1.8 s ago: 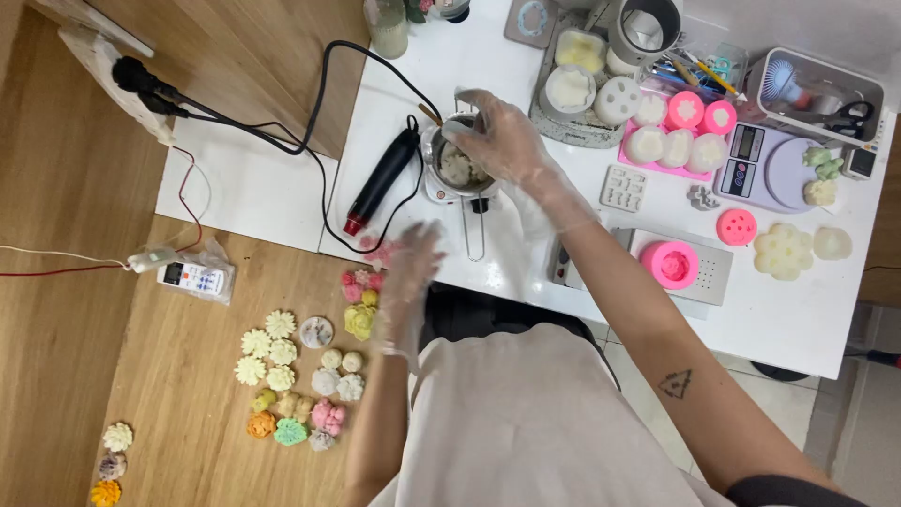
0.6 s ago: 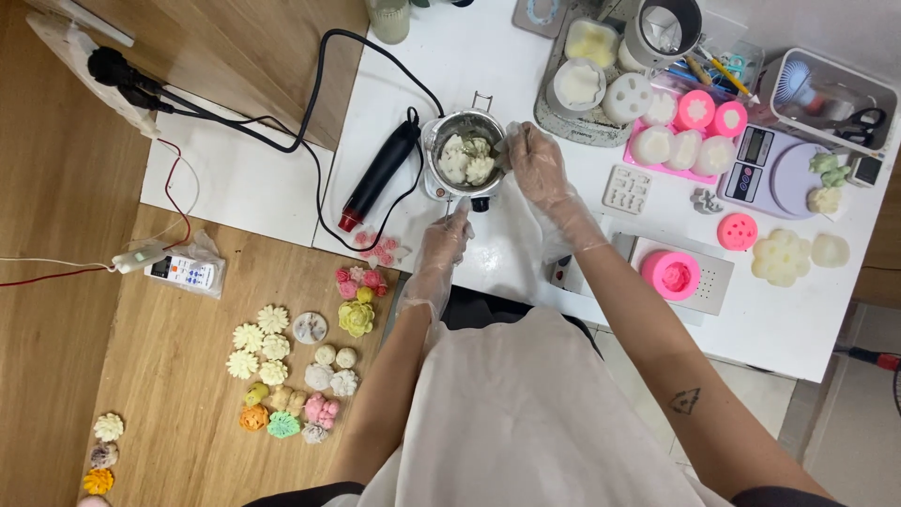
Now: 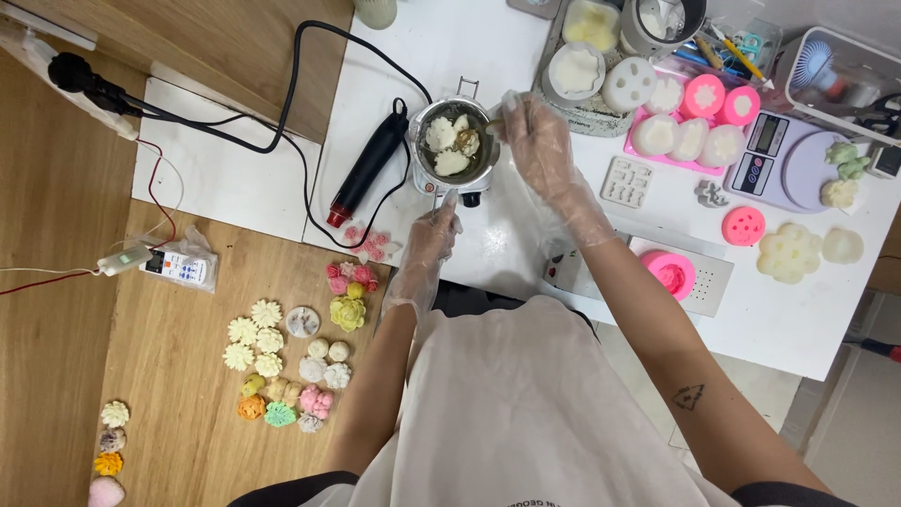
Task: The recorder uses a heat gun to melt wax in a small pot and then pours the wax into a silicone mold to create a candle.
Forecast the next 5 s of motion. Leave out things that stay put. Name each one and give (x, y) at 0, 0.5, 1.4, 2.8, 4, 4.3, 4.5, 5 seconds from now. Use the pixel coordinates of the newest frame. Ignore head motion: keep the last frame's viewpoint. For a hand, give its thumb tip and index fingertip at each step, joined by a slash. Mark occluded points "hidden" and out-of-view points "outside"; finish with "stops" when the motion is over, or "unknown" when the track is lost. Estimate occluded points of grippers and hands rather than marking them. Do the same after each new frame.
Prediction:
black heat gun with red nozzle: (367, 168) (367, 168) (367, 168) (374, 159) (497, 281) (640, 130) (628, 115) (563, 125)
thin gold stirring spoon: (491, 125) (482, 144) (477, 157) (509, 132) hidden hidden (508, 156) (508, 156)
left hand: (454, 195)/(454, 228) (454, 195)/(456, 229) (456, 195)/(457, 231) (369, 176)/(356, 153) (446, 236)/(456, 208) (469, 322)/(469, 195) (532, 303)/(526, 237) (458, 249)/(416, 235)
right hand: (514, 92)/(504, 118) (489, 130)/(491, 122) (484, 144)/(495, 158) (497, 140)/(515, 118) (430, 292)/(443, 220) (669, 147)/(768, 83) (681, 98)/(740, 55) (591, 100)/(622, 83)

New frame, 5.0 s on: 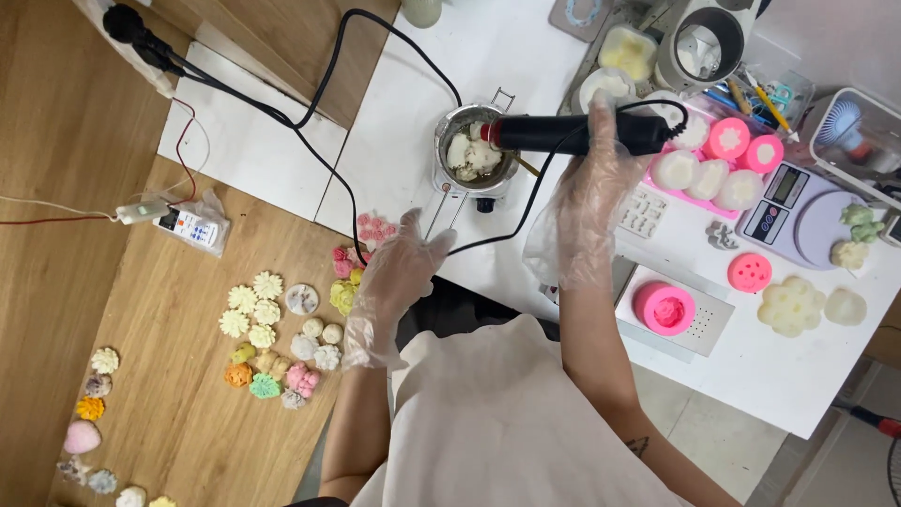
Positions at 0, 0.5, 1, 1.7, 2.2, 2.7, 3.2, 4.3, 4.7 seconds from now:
black heat gun with red nozzle: (574, 134) (487, 112) (490, 106) (490, 107) (492, 110) (498, 114) stops
left hand: (448, 234)/(413, 215) (432, 241)/(392, 217) (423, 223)/(408, 225) (412, 208)/(395, 241) (407, 218)/(397, 243) (400, 247)/(402, 236) (400, 237)/(405, 233) (399, 251)/(412, 236) (409, 240)/(409, 240)
right hand: (603, 113)/(639, 102) (476, 85)/(514, 64) (491, 71)/(544, 52) (499, 75)/(556, 62) (504, 75)/(557, 65) (512, 84)/(561, 79) (509, 77)/(545, 75) (508, 85)/(541, 84) (510, 84)/(542, 86)

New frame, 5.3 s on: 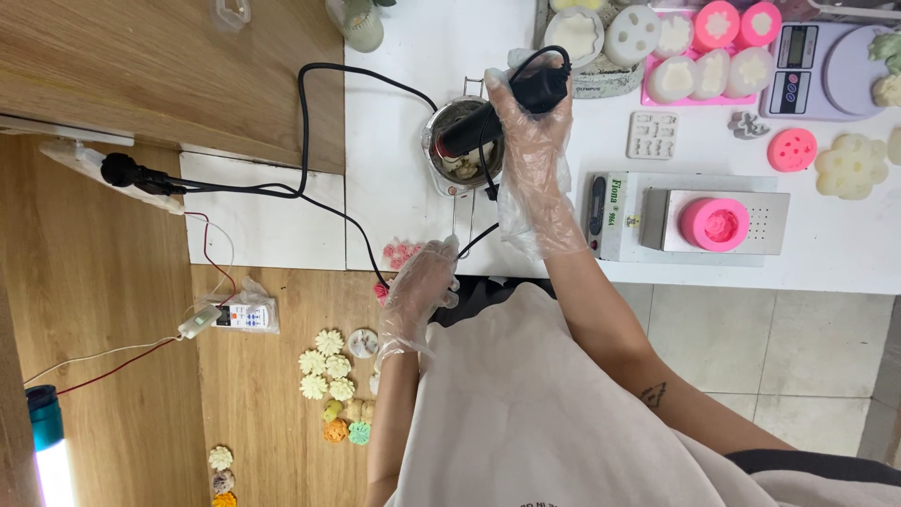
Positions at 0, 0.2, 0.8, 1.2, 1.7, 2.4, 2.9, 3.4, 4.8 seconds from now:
black heat gun with red nozzle: (497, 118) (495, 116) (495, 116) (497, 117) (403, 234) (399, 233) (396, 226) stops
left hand: (449, 255)/(447, 260) (448, 238)/(447, 267) (448, 238)/(447, 268) (447, 241)/(444, 265) (429, 291)/(426, 266) (414, 298)/(406, 273) (419, 292)/(406, 274) (421, 295)/(410, 283) (420, 291)/(405, 276)
right hand: (488, 82)/(520, 69) (491, 84)/(519, 69) (492, 82)/(524, 65) (488, 85)/(521, 68) (381, 275)/(355, 246) (386, 284)/(346, 257) (375, 272)/(339, 250) (373, 269)/(335, 244) (373, 259)/(336, 234)

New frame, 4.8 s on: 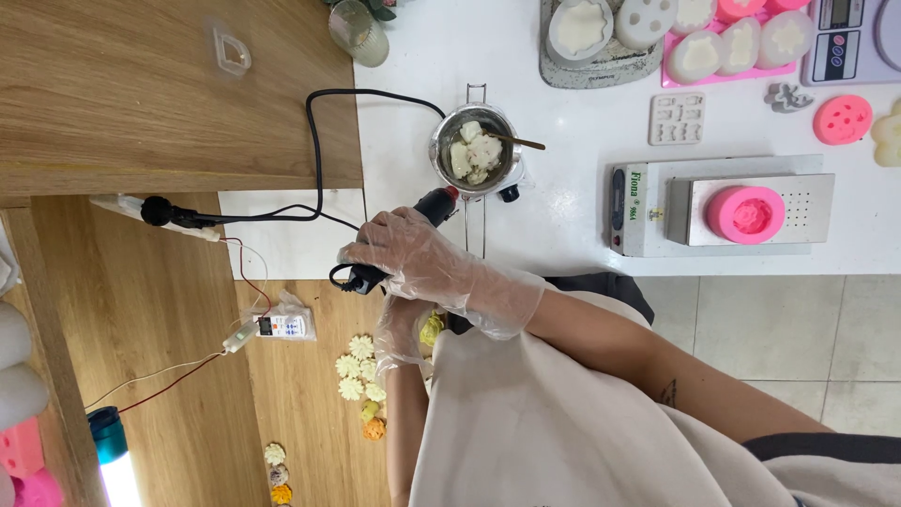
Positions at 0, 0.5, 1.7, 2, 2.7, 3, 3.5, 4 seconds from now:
black heat gun with red nozzle: (403, 239) (394, 225) (382, 211) (432, 164) (482, 134) stops
left hand: (441, 294)/(427, 279) (433, 296)/(427, 291) (438, 295)/(425, 290) (439, 257)/(429, 257) (459, 244)/(447, 247) stops
right hand: (383, 272)/(343, 253) (380, 270)/(334, 240) (360, 248)/(321, 217) (388, 174)/(405, 148) (460, 111)/(494, 89) (466, 108)/(499, 84) (462, 111)/(492, 83) (457, 112)/(488, 85)

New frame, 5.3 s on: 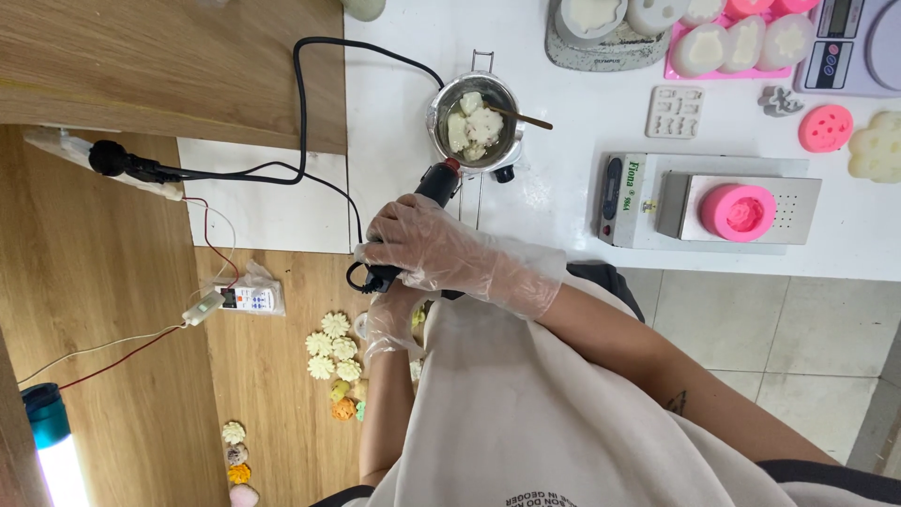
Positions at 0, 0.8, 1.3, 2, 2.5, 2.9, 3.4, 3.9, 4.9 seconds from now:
black heat gun with red nozzle: (415, 223) (424, 236) (427, 235) (426, 236) (425, 234) (415, 230) (423, 224) (577, 219) (592, 192)
left hand: (445, 281)/(420, 254) (419, 281)/(402, 269) (416, 282)/(401, 272) (415, 275)/(404, 267) (413, 278)/(405, 273) (415, 285)/(399, 278) (399, 280)/(403, 259) (476, 234)/(460, 245) (481, 220)/(489, 251)
right hand: (394, 273)/(366, 255) (402, 295)/(369, 276) (395, 293)/(370, 276) (399, 292)/(371, 277) (399, 288)/(372, 277) (393, 280)/(363, 275) (403, 282)/(364, 264) (540, 224)/(572, 215) (654, 180)/(654, 180)

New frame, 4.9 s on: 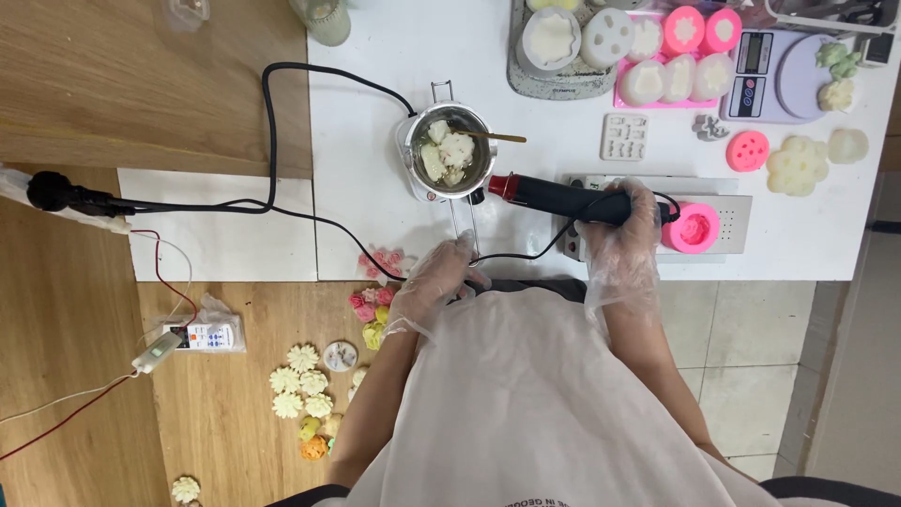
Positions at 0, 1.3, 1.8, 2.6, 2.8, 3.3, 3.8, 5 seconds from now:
black heat gun with red nozzle: (570, 200) (555, 190) (556, 194) (562, 192) (565, 188) (563, 187) (567, 188) (560, 148)
left hand: (468, 231)/(474, 261) (477, 228)/(476, 246) (475, 226)/(474, 246) (477, 225)/(474, 243) (475, 226)/(472, 242) (476, 228)/(474, 239) (477, 227)/(473, 241) (477, 222)/(467, 249)
right hand: (626, 187)/(626, 187) (618, 180)/(613, 186) (617, 180)/(611, 187) (627, 183)/(623, 191) (630, 181)/(630, 191) (631, 178)/(630, 187) (634, 179)/(632, 187) (596, 124)/(621, 127)

